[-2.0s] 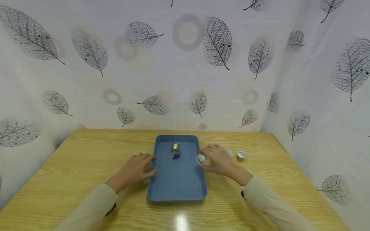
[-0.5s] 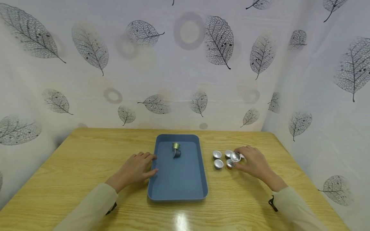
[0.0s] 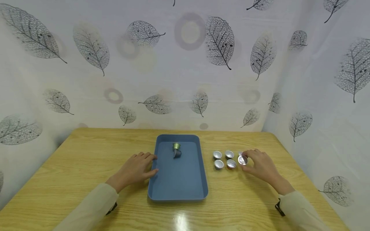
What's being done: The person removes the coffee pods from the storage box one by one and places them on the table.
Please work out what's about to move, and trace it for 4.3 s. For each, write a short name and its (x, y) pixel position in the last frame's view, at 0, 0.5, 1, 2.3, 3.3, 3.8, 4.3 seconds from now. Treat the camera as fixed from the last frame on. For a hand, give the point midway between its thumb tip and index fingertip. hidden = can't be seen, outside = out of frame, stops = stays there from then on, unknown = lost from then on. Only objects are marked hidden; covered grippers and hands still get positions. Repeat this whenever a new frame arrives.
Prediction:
right hand: (242, 162) (243, 166) (243, 167) (239, 161) (213, 161) (202, 161) (192, 160)

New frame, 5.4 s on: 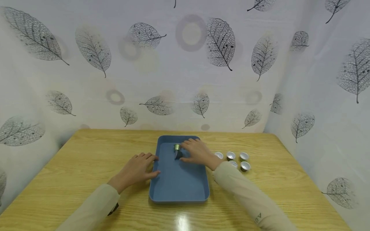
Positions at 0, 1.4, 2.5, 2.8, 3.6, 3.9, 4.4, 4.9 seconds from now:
dark coffee pod with silver lid: (179, 155) (178, 155) (178, 156) (177, 156) (178, 156) (181, 156) (188, 156) (197, 157)
right hand: (180, 154) (175, 156) (174, 158) (174, 158) (175, 157) (178, 157) (184, 157) (194, 159)

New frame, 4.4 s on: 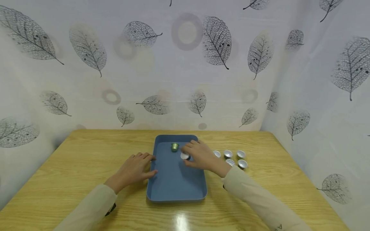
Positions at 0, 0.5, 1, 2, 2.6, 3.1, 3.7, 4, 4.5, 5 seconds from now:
dark coffee pod with silver lid: (185, 155) (194, 156) (204, 158) (217, 170) (219, 173) (219, 174) stops
right hand: (182, 157) (192, 158) (201, 159) (214, 171) (216, 174) (217, 174) (217, 176) (217, 175) (218, 174) (215, 169)

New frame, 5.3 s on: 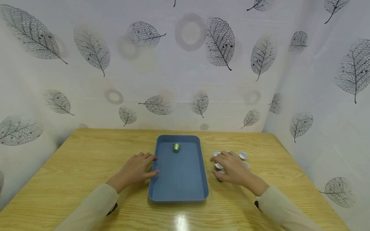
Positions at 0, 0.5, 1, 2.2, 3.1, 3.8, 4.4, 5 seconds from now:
right hand: (212, 168) (201, 162) (194, 157) (180, 146) (176, 144) (174, 147) stops

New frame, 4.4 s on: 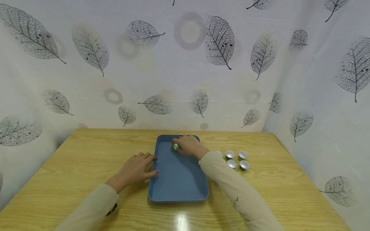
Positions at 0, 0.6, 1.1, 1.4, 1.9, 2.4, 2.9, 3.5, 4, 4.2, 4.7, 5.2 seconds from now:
green coffee pod with silver lid: (176, 146) (175, 146) (175, 148) (175, 149) (175, 149) (174, 150) (175, 150) (180, 150) (187, 153) (190, 154) (198, 155) (205, 157)
right hand: (173, 147) (172, 148) (173, 149) (173, 151) (172, 153) (172, 154) (172, 153) (178, 151) (183, 155) (187, 156) (195, 156) (202, 158)

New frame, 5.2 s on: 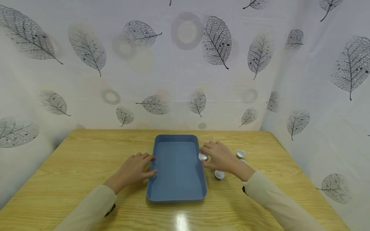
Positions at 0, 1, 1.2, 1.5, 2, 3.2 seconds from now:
green coffee pod with silver lid: (204, 157) (223, 162) (226, 163) (230, 165) (231, 170) (232, 173)
right hand: (201, 158) (219, 163) (223, 165) (227, 166) (229, 172) (230, 174)

